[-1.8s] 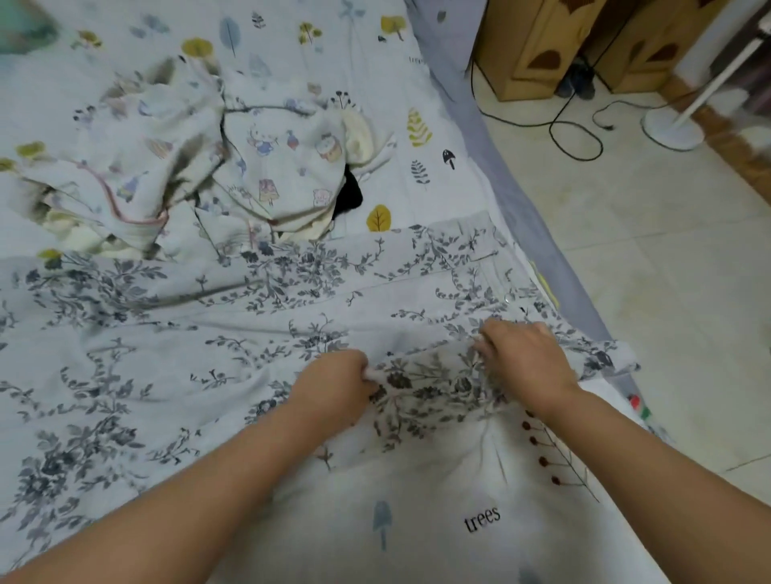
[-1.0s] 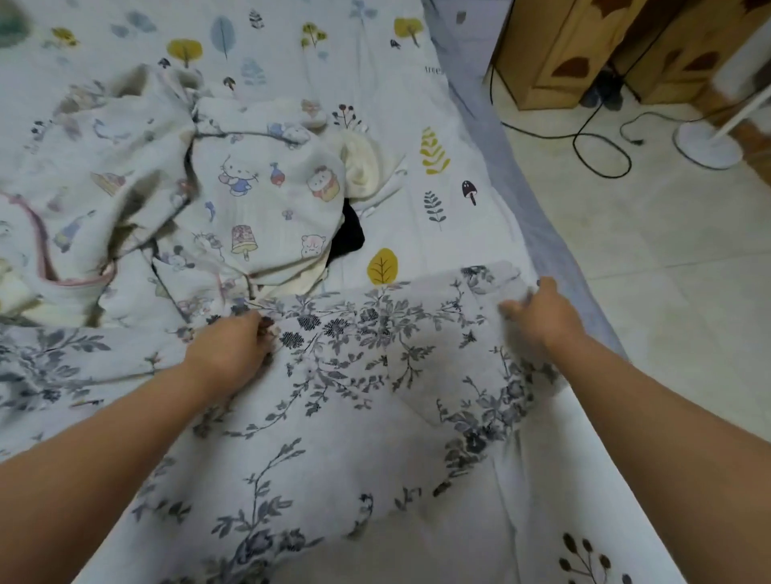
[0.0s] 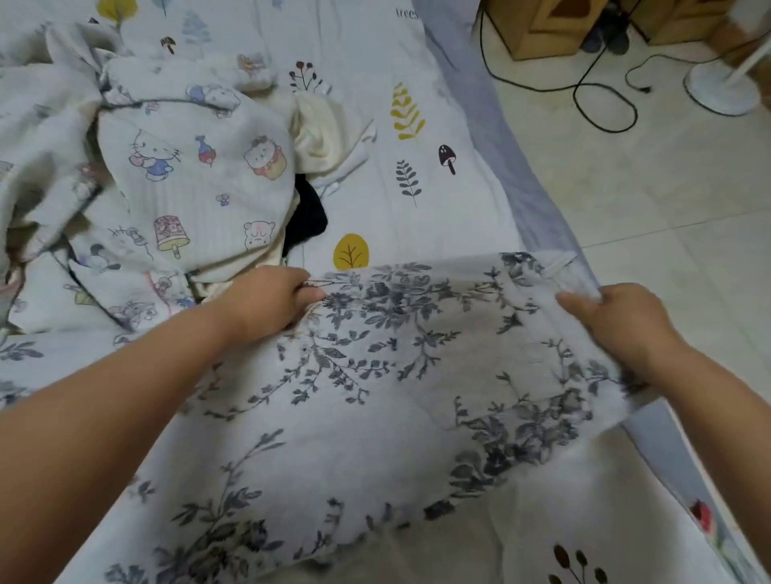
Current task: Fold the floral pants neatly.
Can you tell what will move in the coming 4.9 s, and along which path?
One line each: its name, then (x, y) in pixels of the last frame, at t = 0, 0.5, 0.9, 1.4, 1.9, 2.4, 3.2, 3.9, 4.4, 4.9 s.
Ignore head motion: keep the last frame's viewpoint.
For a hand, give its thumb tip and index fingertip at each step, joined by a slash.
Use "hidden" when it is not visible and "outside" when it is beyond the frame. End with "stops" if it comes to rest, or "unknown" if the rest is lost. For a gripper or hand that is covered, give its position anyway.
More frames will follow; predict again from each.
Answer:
grey floral pants: (283, 415) (252, 389) (217, 419) (217, 419) (162, 455) (44, 476) (19, 474) (100, 420) (51, 452) (48, 467)
left hand: (326, 286)/(297, 303) (395, 354)/(387, 298) (358, 345)/(354, 333) (137, 449)/(132, 412) outside outside outside outside outside outside
right hand: (558, 292)/(586, 323) (459, 332)/(475, 277) (498, 327)/(502, 307) (291, 434)/(278, 428) (112, 549)/(84, 481) (67, 375)/(70, 352) outside/(18, 330) outside/(2, 448) outside outside

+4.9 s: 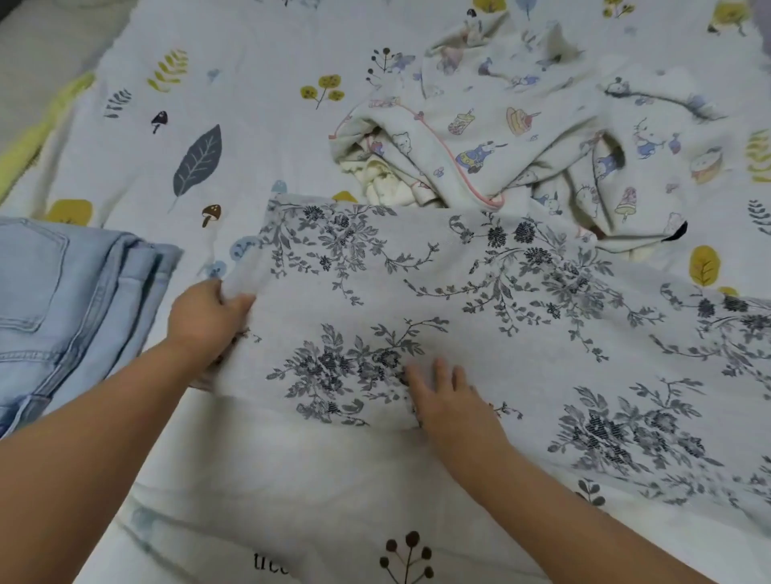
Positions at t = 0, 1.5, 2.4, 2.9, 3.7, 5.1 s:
grey floral pants: (530, 343) (474, 358) (503, 380) (604, 377) (614, 406) (628, 398)
left hand: (249, 289)/(228, 306) (262, 302)/(244, 264) (197, 345)/(167, 321) (424, 310)/(408, 247) (481, 361)/(484, 334) (432, 291)/(437, 313)
right hand: (431, 406)/(411, 352) (360, 320)/(372, 277) (404, 384)/(405, 355) (503, 375)/(499, 348) (637, 356)/(645, 345) (464, 485)/(452, 423)

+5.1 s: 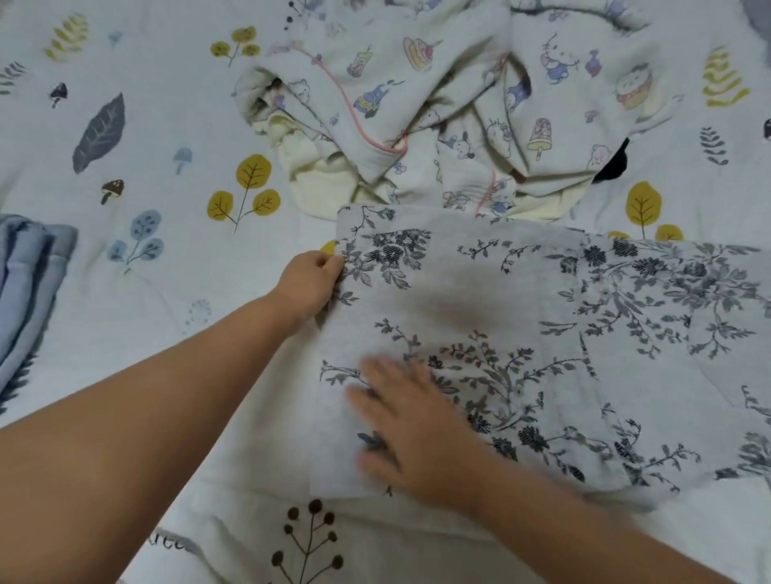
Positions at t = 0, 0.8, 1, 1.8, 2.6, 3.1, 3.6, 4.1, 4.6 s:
grey floral pants: (536, 349) (530, 350) (531, 347) (532, 353) (571, 353) (565, 341) (640, 370) (483, 362) (465, 370)
left hand: (339, 251)/(343, 275) (338, 222)/(331, 248) (349, 231)/(332, 210) (489, 358)/(468, 292) (529, 336)/(515, 322) (579, 362)/(559, 341) (580, 348)/(559, 316) (365, 198)/(426, 245) (375, 281)/(328, 241)
right hand: (354, 448)/(353, 387) (335, 497)/(330, 488) (340, 488)/(331, 433) (561, 323)/(582, 278) (660, 361)/(648, 345) outside outside (456, 425)/(436, 388) (555, 368)/(588, 320)

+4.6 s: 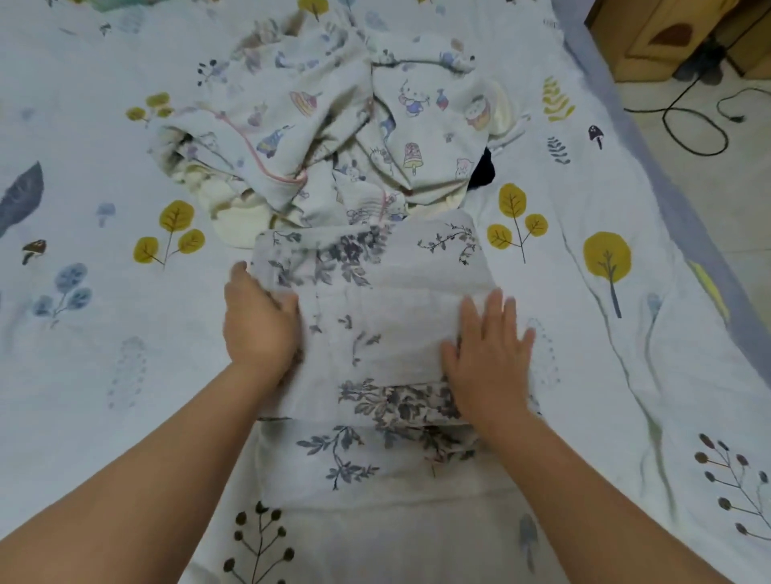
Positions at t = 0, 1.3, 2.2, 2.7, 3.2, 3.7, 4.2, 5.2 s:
grey floral pants: (379, 355) (385, 354) (365, 343) (243, 348) (44, 405) outside outside outside
left hand: (287, 290)/(241, 263) (304, 337)/(279, 305) (258, 312)/(228, 313) outside outside outside outside outside
right hand: (450, 338)/(470, 295) (464, 321)/(463, 303) (416, 286)/(421, 252) (167, 272)/(182, 213) outside outside outside outside

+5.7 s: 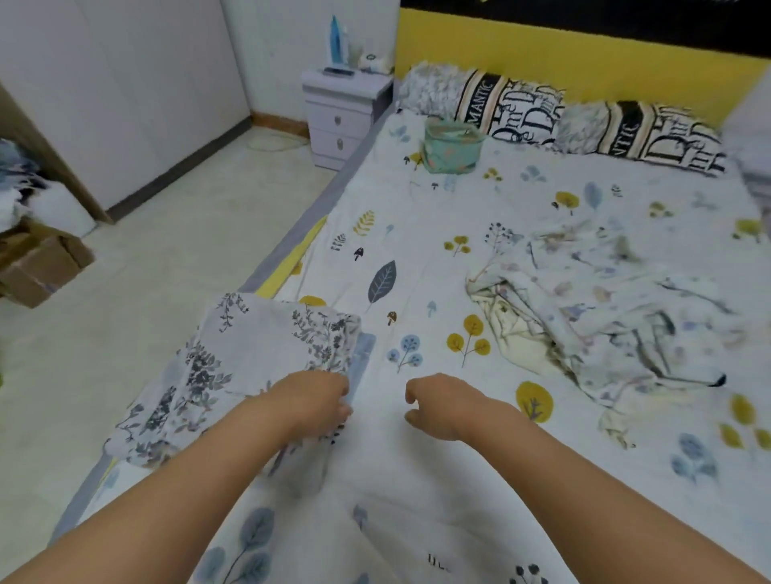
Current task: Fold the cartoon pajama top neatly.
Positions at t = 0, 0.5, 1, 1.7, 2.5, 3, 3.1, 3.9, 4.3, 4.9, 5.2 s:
cartoon pajama top with pink trim: (578, 295) (578, 295) (578, 295) (559, 289) (722, 235) (770, 302) (763, 296) outside outside outside outside
left hand: (352, 399)/(347, 387) (578, 387)/(560, 372) (598, 354)/(596, 331) (591, 323)/(570, 331) (679, 157)/(674, 152) outside unknown
right hand: (407, 406)/(410, 397) (653, 422)/(639, 409) (666, 429)/(669, 391) (576, 339)/(577, 338) outside outside outside unknown

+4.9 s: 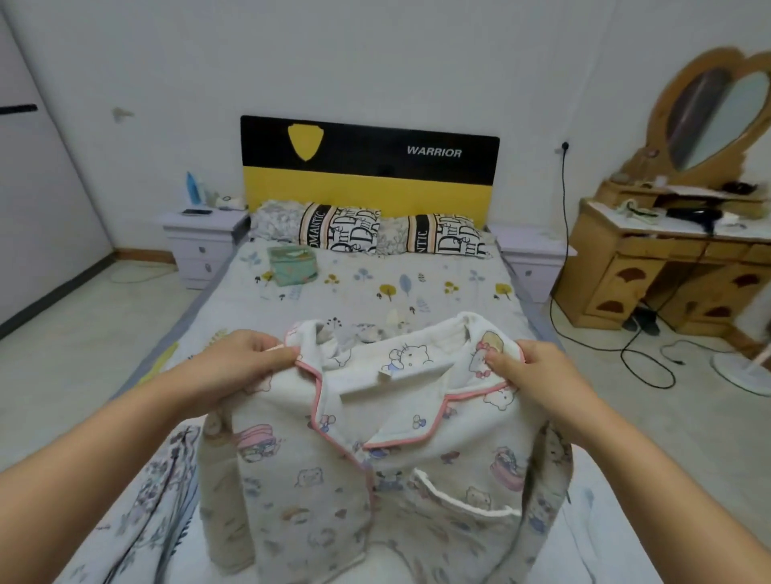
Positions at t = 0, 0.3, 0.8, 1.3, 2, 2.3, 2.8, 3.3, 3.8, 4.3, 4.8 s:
cartoon pajama top with pink trim: (379, 470) (381, 475) (373, 482) (376, 493) (374, 490) (376, 505) (376, 505) (376, 505) (373, 506) (386, 496) (391, 509)
left hand: (309, 354)/(289, 381) (265, 347)/(269, 354) (312, 377)/(310, 382) (328, 400)/(320, 408) (317, 390)/(311, 394) (337, 414)/(331, 394) (329, 479)/(323, 461) (262, 503)/(257, 480) (279, 442)/(277, 443) (345, 428)/(354, 431) (326, 510)/(310, 490)
right hand: (480, 351)/(492, 378) (495, 321)/(502, 348) (441, 382)/(451, 399) (419, 399)/(423, 405) (426, 377)/(434, 386) (405, 400)/(419, 381) (390, 481)/(397, 461) (359, 540)/(360, 531) (319, 500)/(330, 477) (357, 468)/(355, 448) (370, 512)/(396, 479)

